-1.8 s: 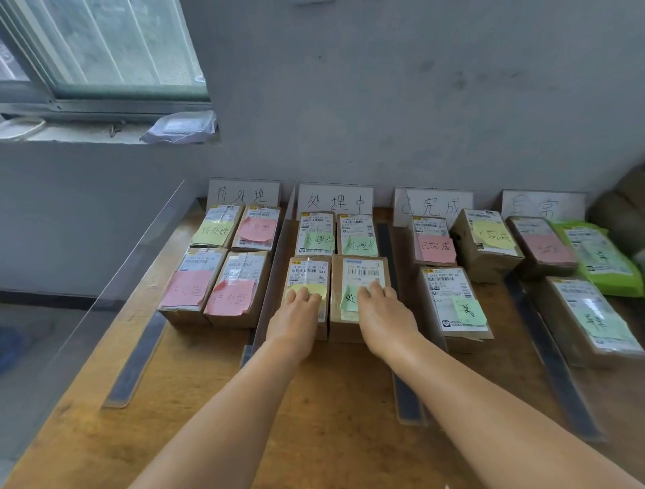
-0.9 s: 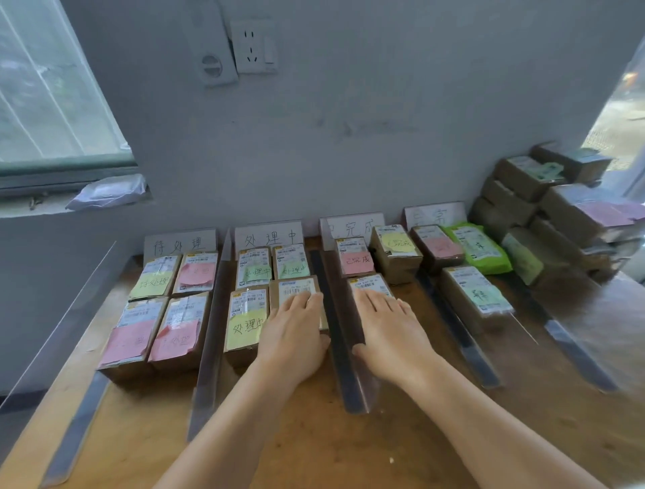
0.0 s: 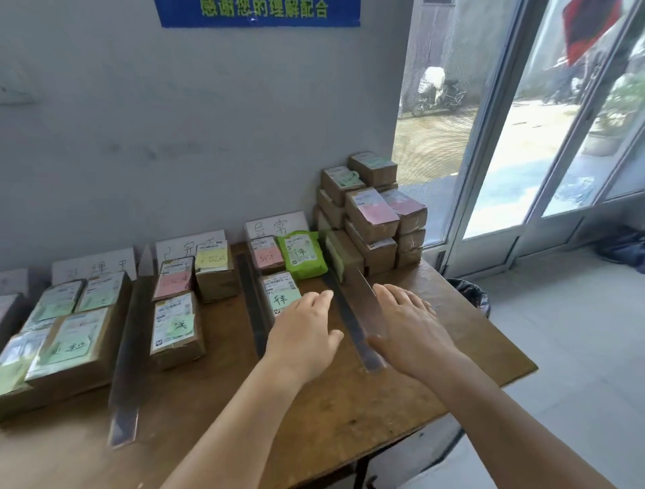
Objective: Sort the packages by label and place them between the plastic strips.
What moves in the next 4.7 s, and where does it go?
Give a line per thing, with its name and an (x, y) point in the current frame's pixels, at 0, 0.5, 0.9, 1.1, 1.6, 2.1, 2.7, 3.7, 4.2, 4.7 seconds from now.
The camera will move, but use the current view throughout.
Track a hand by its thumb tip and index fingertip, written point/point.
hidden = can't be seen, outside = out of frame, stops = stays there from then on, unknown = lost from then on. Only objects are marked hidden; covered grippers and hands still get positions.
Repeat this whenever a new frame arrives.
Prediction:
box with pink 待处理 note: (371, 214) (371, 214) (371, 214) (371, 214) (374, 211) (375, 202) (354, 192) (100, 318) outside outside
box with pink 处理中 note: (404, 209) (404, 209) (404, 209) (404, 209) (402, 204) (405, 198) (386, 185) (182, 277) (10, 312) outside
left hand: (344, 320)/(332, 277) (375, 241)/(360, 216) (381, 215)/(358, 202) (375, 213)/(350, 209) (374, 215)/(361, 221) (373, 209)/(357, 212) (354, 209)/(330, 205) (94, 350)/(73, 340) outside outside
right hand: (363, 330)/(372, 275) (394, 250)/(408, 216) (408, 217)/(420, 195) (412, 209)/(426, 194) (408, 207)/(413, 215) (413, 202)/(416, 209) (399, 197)/(398, 194) (207, 284)/(221, 270) (41, 312)/(66, 296) outside

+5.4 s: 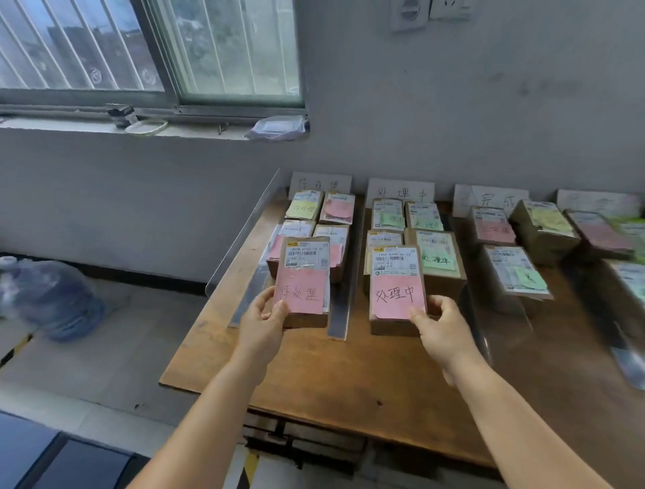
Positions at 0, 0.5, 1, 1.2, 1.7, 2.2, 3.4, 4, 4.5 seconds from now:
box with pink 待处理 note: (303, 281) (289, 312) (287, 306) (281, 301) (278, 296) stops
box with pink 处理中 note: (396, 288) (383, 315) (383, 312) stops
left hand: (286, 298)/(279, 286) (270, 322)/(261, 312) (295, 333)/(296, 307) (283, 326)/(289, 302) (281, 323)/(285, 295) (384, 297)/(378, 248) outside outside outside
right hand: (412, 305)/(425, 293) (395, 327)/(409, 319) (369, 336)/(375, 304) (370, 332)/(371, 301) (369, 333)/(380, 295) (434, 316)/(454, 267) outside outside outside

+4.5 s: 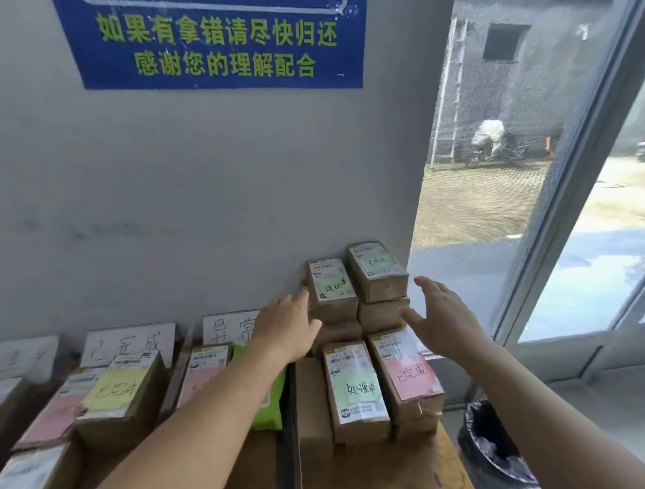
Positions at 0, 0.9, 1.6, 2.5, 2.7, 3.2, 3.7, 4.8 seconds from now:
box with green 待处理 note: (332, 287) (334, 287) (332, 283) (293, 291) (269, 315) (179, 377) (53, 476) outside
box with green 已完成 note: (378, 269) (373, 272) (371, 267) (344, 271) (326, 292) (267, 343) (187, 424) outside
left hand: (319, 314)/(305, 285) (331, 289)/(321, 290) (334, 293)/(324, 285) (295, 315)/(274, 303) (271, 344)/(248, 329) (177, 431)/(145, 402) outside outside
right hand: (400, 305)/(417, 275) (390, 270)/(392, 284) (393, 270)/(389, 280) (367, 292)/(362, 288) (349, 303)/(349, 307) (265, 386)/(291, 369) outside/(205, 464) outside

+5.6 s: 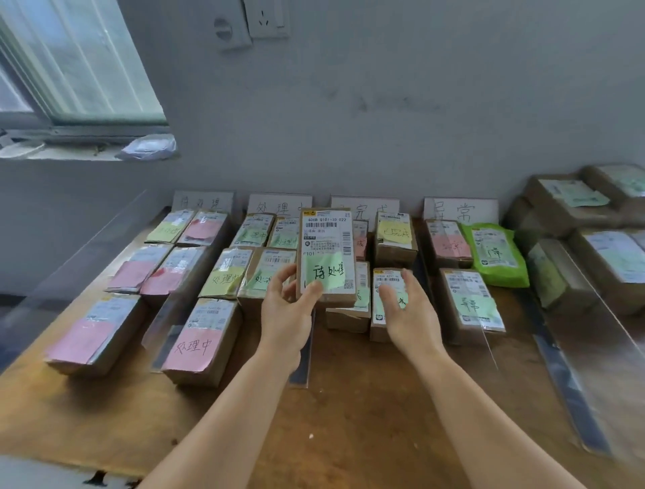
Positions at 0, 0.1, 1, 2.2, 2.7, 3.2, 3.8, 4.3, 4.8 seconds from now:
box with green 待处理 note: (328, 256) (320, 258) (102, 321) (150, 329) (144, 324) (140, 333) stops
left hand: (321, 282)/(305, 264) (315, 285)/(298, 267) (57, 354)/(48, 345) (96, 372)/(109, 337) (99, 358)/(112, 322) (136, 360)/(147, 306) (422, 460)/(423, 376) outside outside
right hand: (382, 284)/(404, 265) (359, 274)/(381, 247) (80, 376)/(88, 317) (108, 361)/(123, 343) (103, 351)/(115, 330) (159, 368)/(180, 311) (466, 481)/(507, 400) outside outside

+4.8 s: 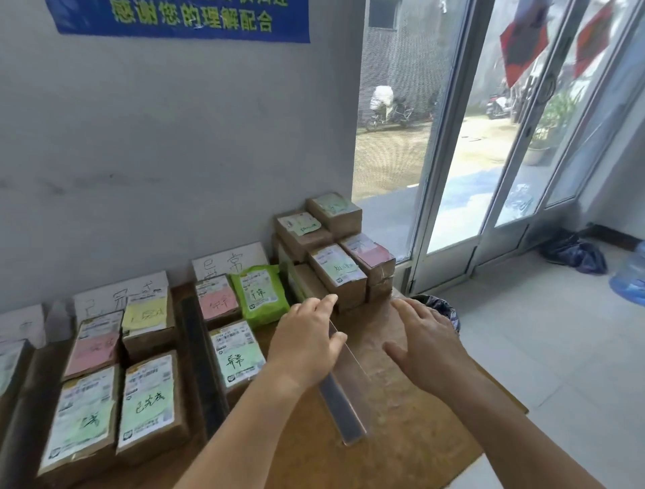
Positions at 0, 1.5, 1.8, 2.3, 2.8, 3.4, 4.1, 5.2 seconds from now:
box with green 处理中 note: (338, 273) (344, 266) (347, 257) (331, 250) (221, 312) (51, 429) outside outside
box with pink 已完成 note: (368, 256) (370, 255) (374, 247) (361, 238) (278, 285) (161, 358) outside outside
left hand: (347, 323)/(335, 281) (356, 275)/(330, 269) (357, 269)/(326, 254) (344, 270)/(315, 249) (234, 354)/(192, 327) outside outside outside
right hand: (378, 336)/(390, 289) (378, 260)/(382, 259) (388, 250)/(385, 254) (373, 250)/(377, 242) (302, 295)/(305, 287) (184, 372)/(191, 352) outside outside

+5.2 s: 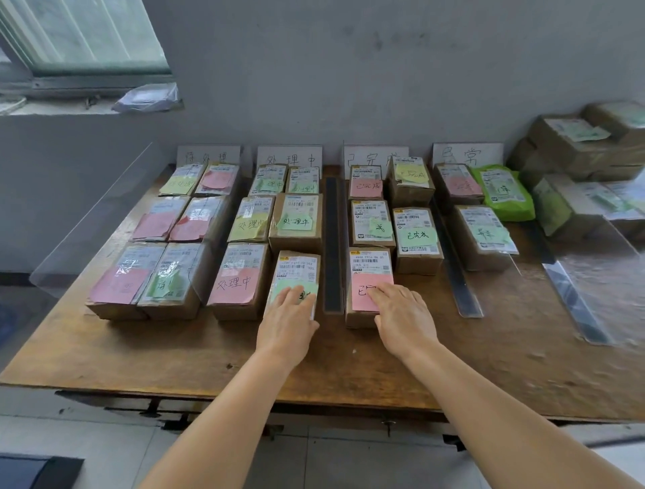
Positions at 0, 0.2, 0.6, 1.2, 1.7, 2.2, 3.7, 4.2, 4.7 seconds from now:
box with yellow 异常 note: (565, 207) (565, 207) (565, 207) (565, 207) (565, 207) (565, 207) outside (619, 200) (617, 204)
left hand: (317, 315)/(313, 283) (316, 309)/(312, 279) (343, 280)/(328, 243) (590, 275)/(563, 227) outside outside/(641, 167) outside outside/(634, 185) outside/(634, 189)
right hand: (371, 309)/(367, 279) (370, 310)/(367, 278) (395, 302)/(403, 256) (626, 292)/(639, 227) outside outside outside outside (644, 227)/outside

